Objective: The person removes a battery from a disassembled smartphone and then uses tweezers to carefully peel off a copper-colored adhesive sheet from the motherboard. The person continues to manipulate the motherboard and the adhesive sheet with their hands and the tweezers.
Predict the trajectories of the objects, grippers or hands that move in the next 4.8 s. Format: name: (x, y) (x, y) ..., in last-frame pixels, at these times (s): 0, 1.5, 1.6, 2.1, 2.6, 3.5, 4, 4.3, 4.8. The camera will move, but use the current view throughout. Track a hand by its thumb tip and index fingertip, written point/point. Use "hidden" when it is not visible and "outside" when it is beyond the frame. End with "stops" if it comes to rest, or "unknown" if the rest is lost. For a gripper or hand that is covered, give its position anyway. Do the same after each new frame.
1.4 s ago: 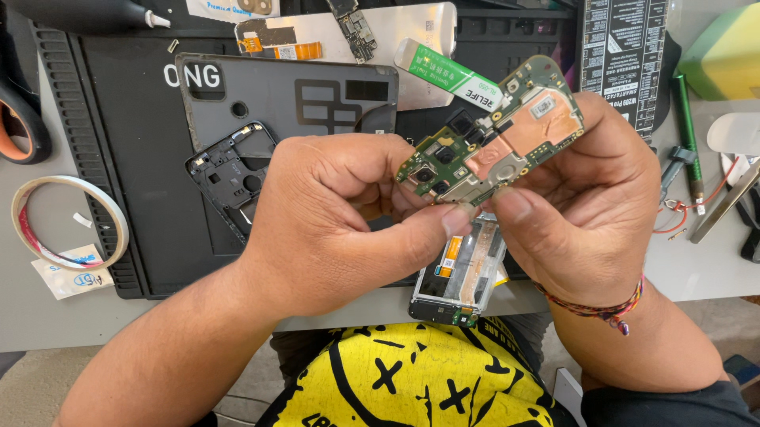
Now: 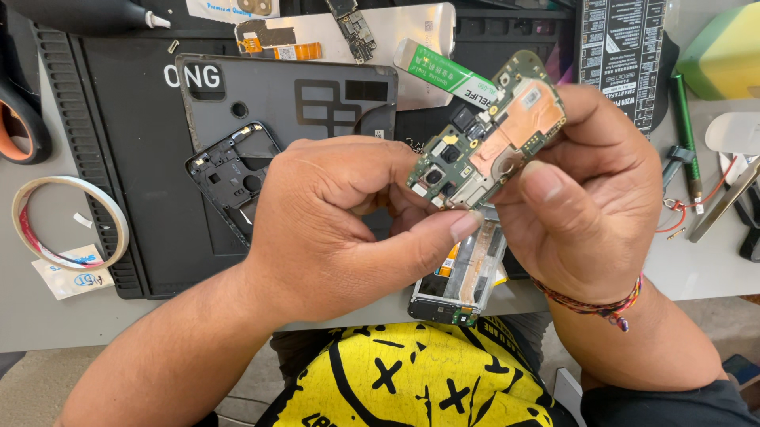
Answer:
green phone motherboard with copper foil: (489, 135) (493, 122) (492, 123) (493, 123) (512, 127) (405, 167) (408, 176) stops
left hand: (468, 216)/(415, 234) (450, 193)/(434, 201) (451, 190)/(433, 200) (448, 190)/(415, 216) (467, 219)/(452, 201) (437, 176)/(378, 182) (441, 183)/(386, 185) stops
right hand: (539, 172)/(523, 120) (480, 178)/(574, 41) (479, 174)/(567, 48) (476, 177)/(572, 51) (538, 152)/(569, 57) (465, 186)/(460, 178) (470, 188)/(466, 179) stops

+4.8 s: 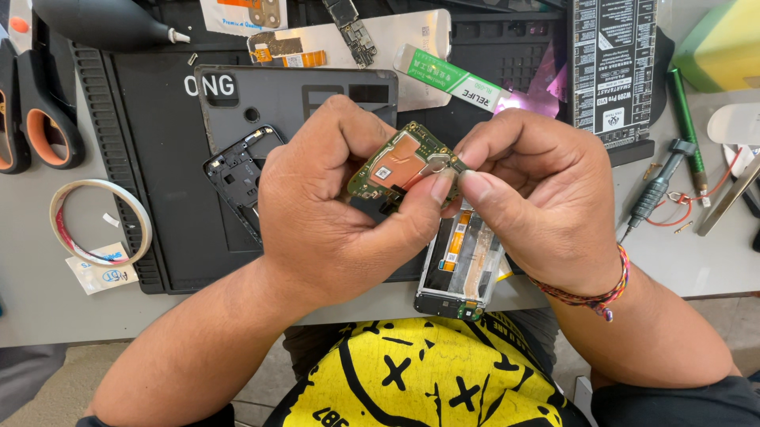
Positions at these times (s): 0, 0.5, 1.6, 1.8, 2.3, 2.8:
green phone motherboard with copper foil: (405, 168) (404, 158) (406, 150) (409, 151) (413, 150) (420, 149)
left hand: (435, 174)/(387, 175) (438, 171)/(381, 173) (435, 166)/(388, 165) (434, 168)/(399, 161) (437, 170)/(411, 154) (432, 169)/(422, 158)
right hand: (460, 179)/(464, 172) (464, 181)/(458, 176) (469, 176)/(462, 177) (465, 178)/(469, 177) (466, 184)/(465, 185) (463, 184)/(463, 191)

